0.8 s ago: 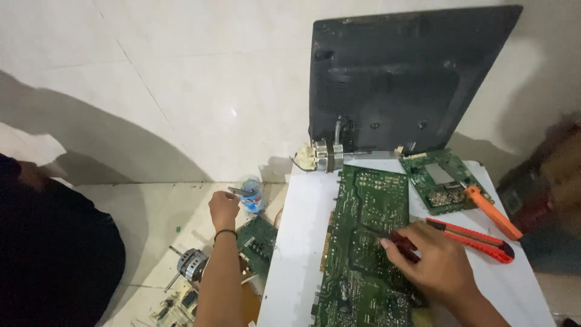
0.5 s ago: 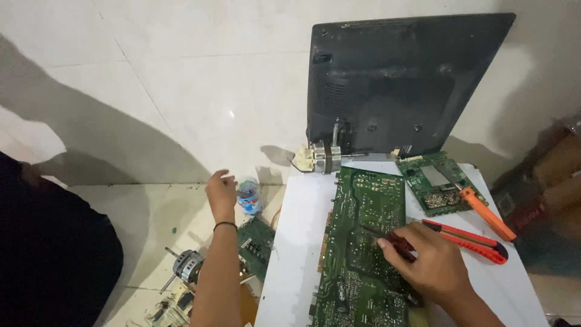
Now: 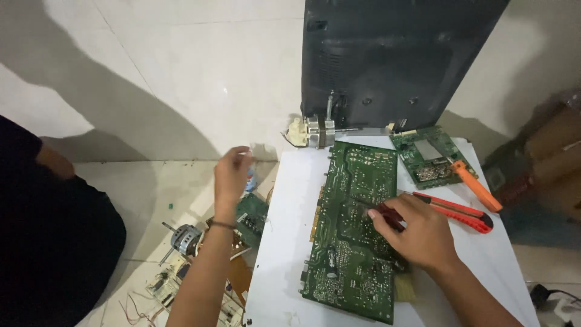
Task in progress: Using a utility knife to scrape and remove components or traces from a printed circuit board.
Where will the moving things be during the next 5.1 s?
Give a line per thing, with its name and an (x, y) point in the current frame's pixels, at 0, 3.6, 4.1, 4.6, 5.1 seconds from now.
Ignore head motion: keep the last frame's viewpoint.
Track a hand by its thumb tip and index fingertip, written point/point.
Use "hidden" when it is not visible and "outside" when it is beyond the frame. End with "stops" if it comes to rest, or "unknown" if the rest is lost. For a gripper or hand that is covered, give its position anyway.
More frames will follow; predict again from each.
black cylindrical capacitor: (332, 261) (332, 261) (332, 261) (326, 247) (320, 234)

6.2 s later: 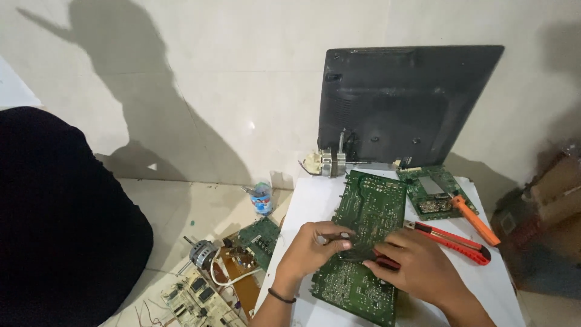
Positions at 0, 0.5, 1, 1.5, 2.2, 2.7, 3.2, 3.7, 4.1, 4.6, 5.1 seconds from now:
large green circuit board: (362, 243) (366, 241) (365, 238) (367, 238) (365, 240) (366, 240) (368, 239) (370, 241) (368, 244) (368, 250) (367, 254)
red-handled needle-nose pliers: (380, 260) (378, 259) (378, 256) (377, 255) (378, 257) (379, 257) (380, 257) (383, 258) (373, 223) (353, 201) (350, 203)
left hand: (350, 248)/(352, 235) (347, 237)/(350, 233) (344, 236)/(348, 231) (343, 233)/(344, 229) (346, 231)/(346, 231) (344, 232)/(343, 229) (342, 232)/(343, 229) (344, 239)/(343, 234) (340, 244)/(337, 243) (338, 248)/(324, 255) (348, 263)/(326, 268)
right hand: (370, 264)/(379, 257) (370, 263)/(389, 263) (371, 261)/(387, 261) (371, 261)/(389, 264) (370, 262)/(390, 266) (370, 263)/(393, 268) (371, 261)/(389, 263) (375, 264)/(395, 264) (365, 226)/(381, 229) (348, 207)/(367, 202) (347, 210)/(363, 207)

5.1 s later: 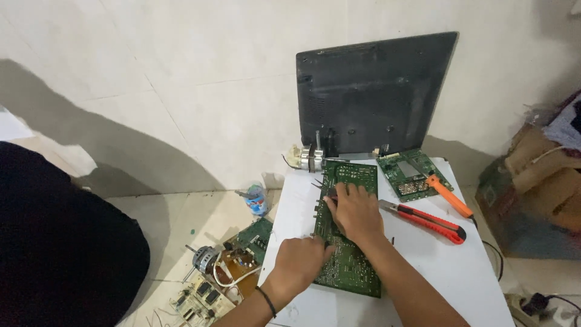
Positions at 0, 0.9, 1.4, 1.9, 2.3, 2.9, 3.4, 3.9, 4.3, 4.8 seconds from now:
large green circuit board: (346, 236) (346, 237) (346, 237) (346, 226) (345, 225) (347, 220) (348, 228) stops
red-handled needle-nose pliers: (330, 192) (329, 191) (329, 191) (322, 187) (321, 186) (322, 183) (325, 180) (366, 198) (373, 203) (356, 231)
black cylindrical capacitor: hidden (319, 244) hidden hidden hidden (312, 293) (244, 264) (246, 233) (247, 213) (248, 192)
left hand: (331, 247)/(312, 255) (317, 247)/(308, 238) (316, 253)/(313, 251) (320, 252)/(317, 258) (332, 251)/(318, 262) (305, 289)/(301, 298) (237, 265)/(246, 257) (250, 217)/(253, 234) (275, 185)/(279, 186) (325, 203)/(320, 192)
right hand: (328, 198)/(343, 194) (329, 198)/(342, 195) (327, 200)/(340, 196) (319, 193)/(334, 191) (319, 191)/(332, 190) (321, 189)/(332, 186) (321, 188)/(336, 182) (358, 200)/(371, 196) (359, 202)/(373, 196) (357, 238)/(354, 224)

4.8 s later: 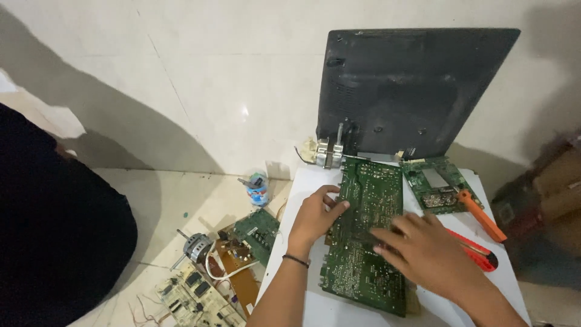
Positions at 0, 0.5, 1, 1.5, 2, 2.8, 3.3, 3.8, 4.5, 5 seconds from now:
red-handled needle-nose pliers: (379, 242) (376, 255) (370, 255) (369, 256) (372, 253) (370, 250) (409, 260) (444, 283) (452, 288) (452, 288)
red utility knife: (472, 250) (472, 250) (472, 250) (472, 250) (472, 250) (472, 250) (472, 250) (472, 250) (453, 230) (375, 278)
right hand: (381, 250)/(377, 234) (382, 263)/(380, 246) (375, 262)/(381, 252) (376, 266)/(382, 255) (378, 259)/(388, 250) (387, 272)/(385, 267) (418, 266)/(421, 263) (438, 293)/(452, 279) (449, 247)/(463, 229) (383, 291)/(371, 257)

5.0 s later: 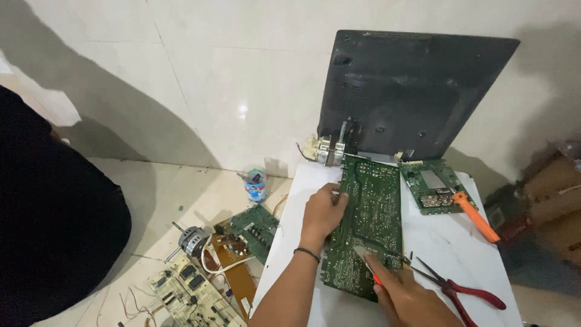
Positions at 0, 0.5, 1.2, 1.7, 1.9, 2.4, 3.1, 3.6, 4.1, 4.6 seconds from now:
red utility knife: (374, 274) (366, 264) (367, 264) (366, 261) (374, 263) (368, 264) (368, 262) (369, 267) (368, 262) (367, 262)
right hand: (381, 288)/(370, 255) (370, 281)/(361, 248) (370, 280)/(362, 247) (370, 279)/(360, 249) (372, 282)/(364, 247) (369, 278)/(361, 251) (371, 279)/(361, 255) (372, 273)/(361, 257) (367, 277)/(361, 251) (366, 278)/(359, 250)

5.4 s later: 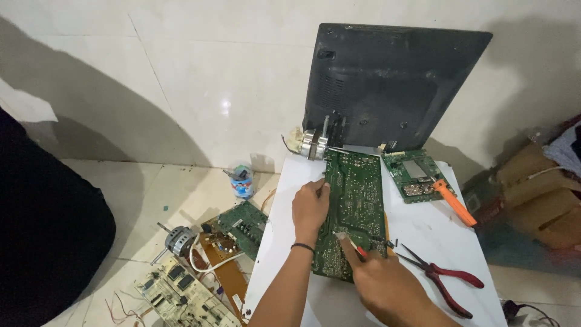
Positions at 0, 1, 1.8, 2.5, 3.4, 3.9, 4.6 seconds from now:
red utility knife: (359, 251) (359, 250) (358, 258) (366, 262) (359, 261) (418, 246) (415, 214)
left hand: (326, 188)/(324, 183) (325, 188)/(324, 183) (325, 187)/(324, 185) (326, 188)/(326, 185) (325, 187)/(325, 185) (331, 186)/(325, 183) (358, 201)/(355, 192)
right hand: (363, 274)/(347, 235) (362, 273)/(346, 234) (362, 270)/(353, 238) (370, 277)/(361, 246) (365, 272)/(357, 245) (419, 266)/(416, 236) (413, 225)/(418, 209)

